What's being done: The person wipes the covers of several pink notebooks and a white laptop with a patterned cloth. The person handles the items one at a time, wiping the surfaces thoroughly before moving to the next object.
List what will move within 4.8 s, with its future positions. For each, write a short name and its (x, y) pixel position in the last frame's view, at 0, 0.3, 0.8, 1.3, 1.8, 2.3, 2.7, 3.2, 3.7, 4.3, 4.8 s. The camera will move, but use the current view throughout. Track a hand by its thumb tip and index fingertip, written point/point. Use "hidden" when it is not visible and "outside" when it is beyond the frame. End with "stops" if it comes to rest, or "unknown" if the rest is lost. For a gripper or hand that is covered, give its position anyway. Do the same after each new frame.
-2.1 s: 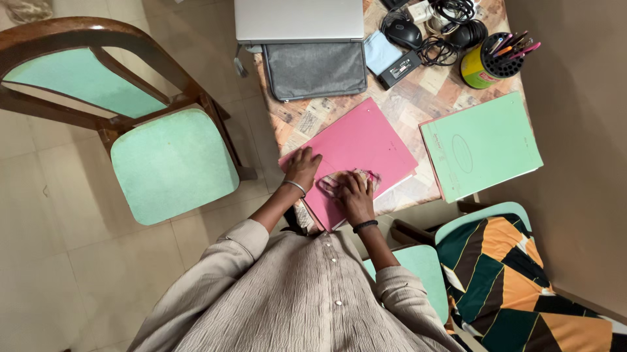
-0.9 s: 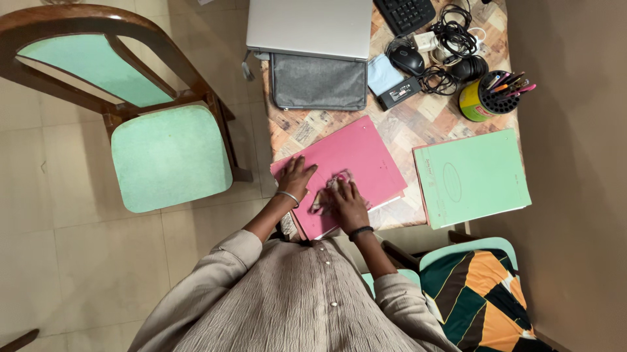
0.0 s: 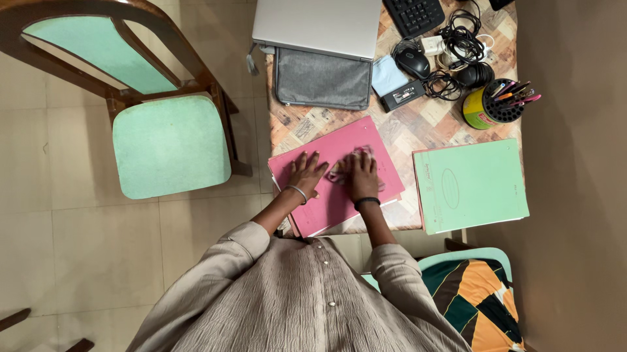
bright pink notebook: (336, 175) (336, 175) (336, 175) (332, 178) (347, 190) (361, 175) (340, 189) (334, 182) stops
patterned cloth: (353, 168) (337, 179) (343, 168) (333, 189) (333, 190) (348, 196) (359, 220) (371, 207) (348, 197) (362, 196) (363, 183)
left hand: (316, 198)/(327, 162) (311, 198)/(325, 160) (309, 184)/(315, 159) (301, 172)/(309, 155) (314, 180)/(326, 165) (330, 194)/(339, 180) (338, 222)/(345, 211) (333, 230)/(340, 227) (324, 225)/(331, 221) (314, 233)/(332, 214) (314, 232)/(332, 214)
right hand: (350, 173)/(351, 155) (335, 192)/(332, 174) (333, 180)/(338, 158) (324, 206)/(328, 185) (326, 199)/(339, 181) (340, 195)/(356, 177) (352, 215)/(364, 206) (354, 218)/(370, 203) (337, 210)/(345, 194) (354, 209)/(362, 188) (358, 193)/(360, 172)

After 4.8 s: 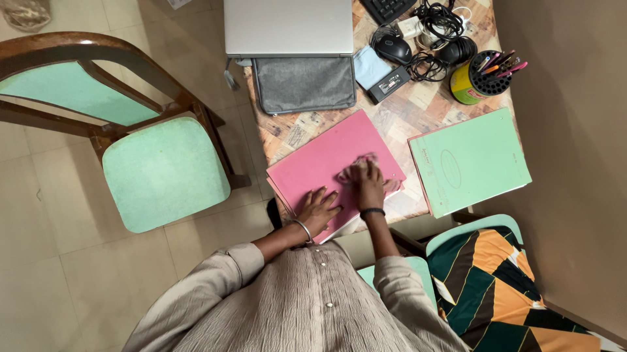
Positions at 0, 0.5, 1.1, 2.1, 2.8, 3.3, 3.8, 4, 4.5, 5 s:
patterned cloth: (365, 171) (380, 161) (373, 152) (349, 140) (340, 142) (335, 141) (332, 151) (317, 153) (313, 152) (306, 156)
left hand: (326, 228)/(341, 208) (325, 228)/(341, 207) (327, 226)/(342, 206) (329, 220)/(344, 205) (327, 223)/(340, 204) (320, 215)/(328, 199) (311, 221)/(321, 209) (310, 219)/(319, 210) (300, 204)/(305, 207) (275, 163)/(281, 156)
right hand: (362, 182)/(361, 161) (370, 166)/(380, 151) (365, 157)/(370, 141) (342, 151)/(342, 130) (331, 153)/(328, 132) (326, 152)/(324, 130) (322, 164)/(320, 145) (308, 165)/(304, 147) (304, 164)/(304, 143) (293, 170)/(295, 149)

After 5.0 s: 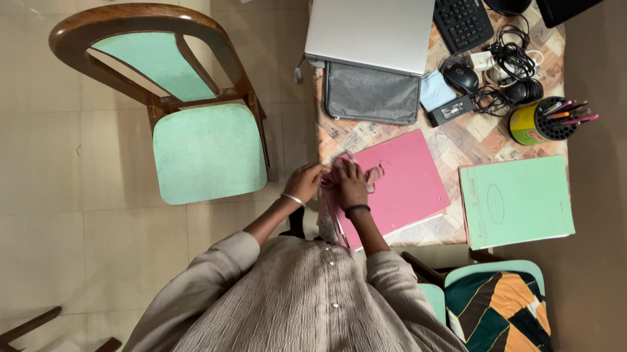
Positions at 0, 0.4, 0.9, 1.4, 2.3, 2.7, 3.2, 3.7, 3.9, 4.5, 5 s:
patterned cloth: (349, 171) (338, 188) (332, 186) (351, 189) (349, 212) (360, 204) (376, 212) (369, 212) (399, 202) (405, 194) (386, 187)
left hand: (320, 174)/(327, 169) (342, 166)/(356, 161) (335, 158)/(350, 154) (328, 170)/(348, 163) (332, 184)/(348, 167) (331, 185)/(347, 168) (329, 181)/(346, 167) (328, 187)/(341, 168) (328, 187)/(340, 169) (331, 184)/(342, 167) (346, 206)/(353, 174)
right hand: (333, 182)/(339, 163) (311, 204)/(316, 189) (307, 184)/(310, 171) (329, 198)/(344, 180) (335, 223)/(341, 201) (351, 209)/(356, 191) (362, 222)/(368, 204) (355, 223)/(362, 205) (386, 211)/(394, 193) (393, 203)/(401, 184) (377, 200)/(378, 179)

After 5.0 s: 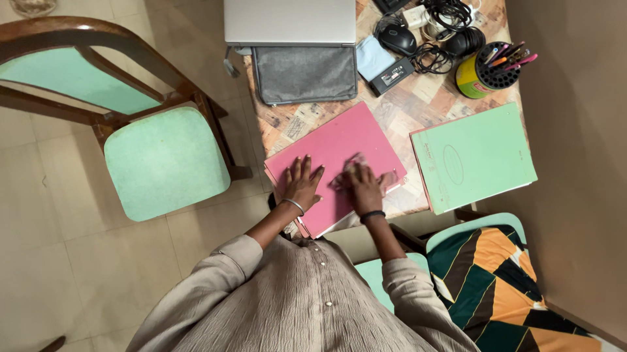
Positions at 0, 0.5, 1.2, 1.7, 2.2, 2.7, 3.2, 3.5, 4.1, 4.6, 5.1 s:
bright pink notebook: (335, 168) (335, 168) (335, 168) (335, 168) (335, 168) (335, 168) (337, 176) (345, 173) (383, 184) (379, 172) (457, 179)
patterned cloth: (359, 173) (340, 169) (346, 172) (389, 168) (374, 199) (405, 213) (406, 220) (406, 220) (431, 229) stops
left hand: (321, 199)/(323, 165) (309, 183)/(313, 153) (313, 183)/(316, 155) (322, 197)/(328, 174) (340, 223)/(343, 192) (342, 229)/(350, 196) (340, 222)/(341, 209) (339, 207)/(340, 203) (365, 203)/(377, 193) (338, 179)/(337, 155) (397, 168)/(405, 152)
right hand: (352, 187)/(349, 166) (329, 185)/(323, 167) (331, 184)/(326, 167) (374, 170)/(375, 153) (358, 208)/(357, 190) (388, 209)/(397, 197) (386, 216)/(395, 203) (382, 217)/(398, 203) (386, 189)/(372, 184) (405, 201)/(418, 188) (466, 212)/(486, 207)

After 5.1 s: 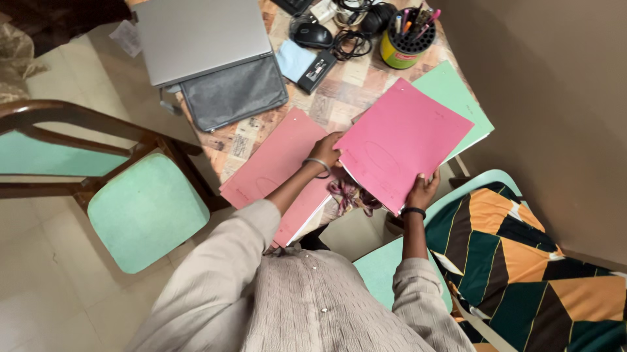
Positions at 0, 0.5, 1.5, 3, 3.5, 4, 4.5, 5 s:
bright pink notebook: (403, 145) (422, 128) (417, 115) stops
patterned cloth: (352, 195) (352, 195) (351, 179) (242, 156) (240, 147) (250, 138) (256, 134) (264, 134)
left hand: (341, 151)/(344, 134) (353, 128)/(363, 112) (324, 180)/(333, 163) (263, 202)/(254, 176) (265, 199)/(253, 169) (276, 195)/(271, 165) (280, 193)/(273, 160) (280, 193)/(273, 160)
right hand: (421, 172)/(438, 162) (425, 171)/(444, 161) (350, 198)/(359, 175) (272, 173)/(267, 155) (272, 170)/(267, 152) (277, 158)/(272, 137) (281, 152)/(276, 134) (285, 152)/(285, 132)

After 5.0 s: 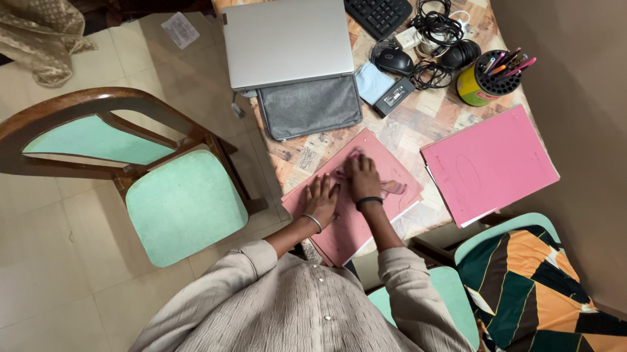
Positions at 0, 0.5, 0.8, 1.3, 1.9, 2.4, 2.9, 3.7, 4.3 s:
patterned cloth: (362, 170) (373, 170) (381, 171) (375, 185) (377, 199) (370, 212) (387, 206) (359, 199) (357, 183)
left hand: (338, 216)/(337, 183) (338, 217)/(337, 182) (338, 216)/(337, 181) (340, 214)/(340, 179) (340, 214)/(341, 180) (341, 213)/(340, 180) (338, 213)/(341, 188) (333, 228)/(339, 214) (332, 232)/(338, 221)
right hand: (349, 176)/(354, 157) (360, 177)/(370, 159) (370, 175)/(378, 158) (369, 195)/(372, 174) (374, 208)/(376, 190) (364, 224)/(368, 204) (378, 211)/(390, 192) (358, 211)/(356, 192) (359, 196)/(359, 173)

